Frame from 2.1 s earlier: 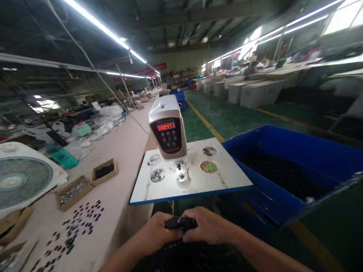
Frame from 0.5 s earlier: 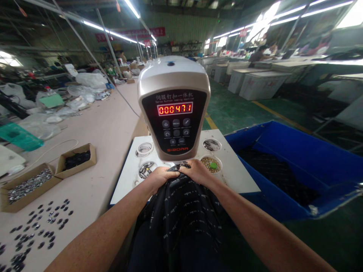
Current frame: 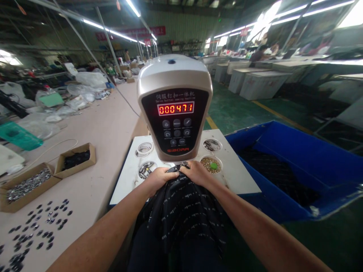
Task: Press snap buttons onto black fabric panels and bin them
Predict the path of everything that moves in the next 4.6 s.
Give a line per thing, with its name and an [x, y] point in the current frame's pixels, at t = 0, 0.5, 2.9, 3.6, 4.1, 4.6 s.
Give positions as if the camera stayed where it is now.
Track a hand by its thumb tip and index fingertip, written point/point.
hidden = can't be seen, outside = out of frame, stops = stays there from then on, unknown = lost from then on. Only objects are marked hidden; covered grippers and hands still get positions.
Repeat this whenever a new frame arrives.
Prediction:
right hand: [180, 167]/[180, 169] [182, 165]/[181, 165] outside outside/[118, 244] outside unknown

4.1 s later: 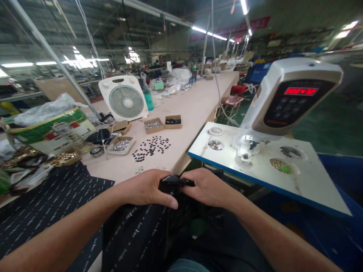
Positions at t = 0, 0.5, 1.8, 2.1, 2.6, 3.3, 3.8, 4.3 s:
black printed fabric panel: [159, 227] [178, 224] [181, 229] [178, 226] [177, 212] [181, 192] [188, 206] [189, 241]
black snap button: hidden hidden hidden hidden hidden [163, 150] [163, 165] [189, 216]
left hand: [177, 205]/[172, 193] [171, 196]/[174, 197] [175, 216]/[178, 211] [174, 212]/[178, 209] [174, 203]/[178, 202] [174, 206]/[173, 207] [175, 206]/[176, 208] [177, 229]/[187, 224]
right hand: [183, 187]/[185, 192] [182, 188]/[184, 192] [184, 199]/[182, 199] [183, 197]/[180, 196] [180, 190]/[176, 188] [164, 151]/[164, 153] [164, 164]/[164, 166] [192, 218]/[190, 213]

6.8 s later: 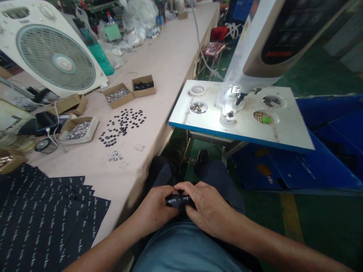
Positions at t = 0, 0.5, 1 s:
black printed fabric panel: [180, 202] [184, 210] [191, 209]
left hand: [176, 207]/[177, 207] [185, 214]/[181, 211] [182, 207]/[186, 206]
right hand: [190, 205]/[175, 191] [189, 207]/[180, 190] [187, 197]/[186, 194]

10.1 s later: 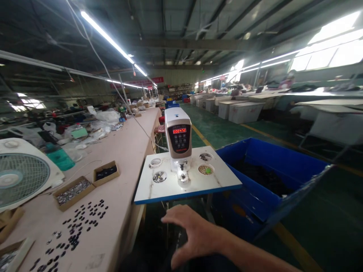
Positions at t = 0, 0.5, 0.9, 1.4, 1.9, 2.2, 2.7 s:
black printed fabric panel: hidden [197, 257] [195, 236] [188, 210] [191, 200] [191, 203] [191, 206]
right hand: [175, 263]/[163, 219] [196, 244]/[193, 238] [193, 210]/[195, 215] [187, 179]/[188, 183] [185, 170]/[187, 174] stops

